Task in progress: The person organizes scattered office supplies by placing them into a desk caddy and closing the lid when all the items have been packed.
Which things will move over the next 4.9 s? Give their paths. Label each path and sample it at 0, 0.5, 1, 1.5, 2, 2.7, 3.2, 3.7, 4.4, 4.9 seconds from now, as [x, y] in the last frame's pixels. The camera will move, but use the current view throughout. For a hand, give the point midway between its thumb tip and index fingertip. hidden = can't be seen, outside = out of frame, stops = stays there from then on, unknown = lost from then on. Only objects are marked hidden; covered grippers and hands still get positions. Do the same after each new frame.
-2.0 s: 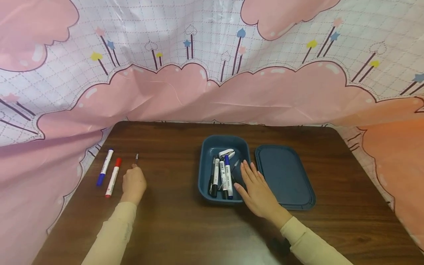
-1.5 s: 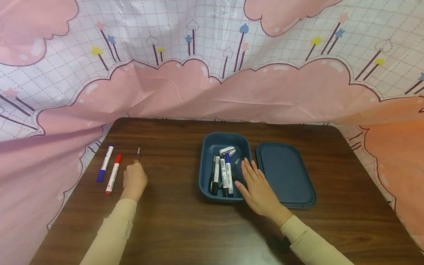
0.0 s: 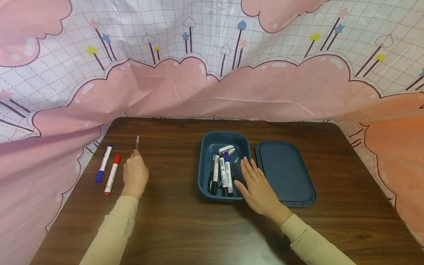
thin clear pen: [136, 149] [142, 141] [157, 124] [181, 114] [204, 125] [213, 148] [215, 157] [214, 158] hidden hidden
left hand: [142, 157] [148, 151] [160, 136] [183, 129] [206, 139] [216, 157] [217, 163] [218, 164] [223, 155] [223, 150]

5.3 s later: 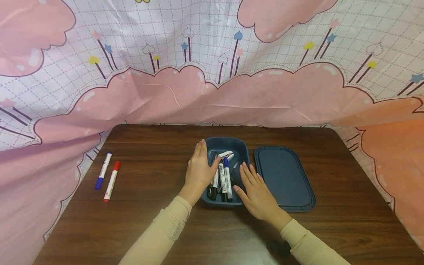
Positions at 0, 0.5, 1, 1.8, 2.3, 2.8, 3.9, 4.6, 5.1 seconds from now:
red-capped white marker: [112, 181] [112, 181] [112, 181] [112, 181] [112, 181] [112, 181] [111, 176] [124, 155] [133, 147]
left hand: [214, 149] [185, 149] [149, 156] [121, 167] [120, 172] [123, 177] [115, 177] [128, 158] [136, 151]

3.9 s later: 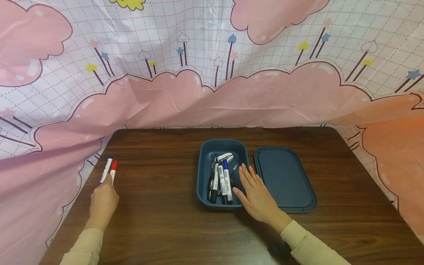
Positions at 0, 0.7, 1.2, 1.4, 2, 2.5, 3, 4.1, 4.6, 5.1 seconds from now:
red-capped white marker: [111, 180] [122, 159] [131, 151] [140, 146] [177, 139] [201, 148] [214, 158] [218, 168] stops
left hand: [116, 182] [127, 163] [135, 155] [143, 151] [179, 143] [203, 150] [217, 160] [221, 170] [221, 169] [222, 167]

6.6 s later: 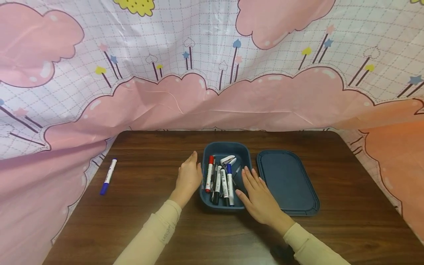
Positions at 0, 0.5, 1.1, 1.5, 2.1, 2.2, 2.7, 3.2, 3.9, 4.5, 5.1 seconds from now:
blue-capped white marker: [109, 177] [109, 177] [109, 177] [109, 177] [109, 177] [109, 177] [109, 177] [109, 177] [110, 176] [113, 163] [128, 139]
left hand: [201, 158] [176, 157] [133, 158] [119, 162] [116, 166] [116, 168] [119, 170] [119, 173] [116, 180] [117, 164] [131, 141]

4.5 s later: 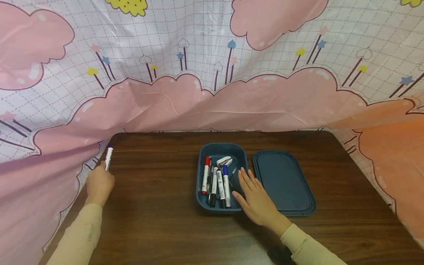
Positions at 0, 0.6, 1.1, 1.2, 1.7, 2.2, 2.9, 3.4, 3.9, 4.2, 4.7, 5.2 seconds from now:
blue-capped white marker: [106, 166] [122, 141] [142, 130] [147, 129] [181, 126] [201, 136] [208, 161] [214, 166] [215, 171] [215, 171] [215, 171] [212, 175]
left hand: [111, 167] [125, 144] [144, 135] [150, 134] [182, 132] [202, 140] [211, 160] [217, 167] [218, 172] stops

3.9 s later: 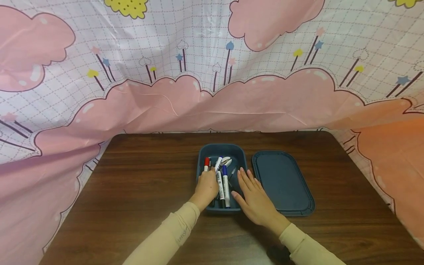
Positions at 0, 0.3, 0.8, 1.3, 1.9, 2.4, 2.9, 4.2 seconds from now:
left hand: [217, 172] [217, 173] [218, 173] [218, 171] [229, 164] [234, 160] [230, 160] [209, 177]

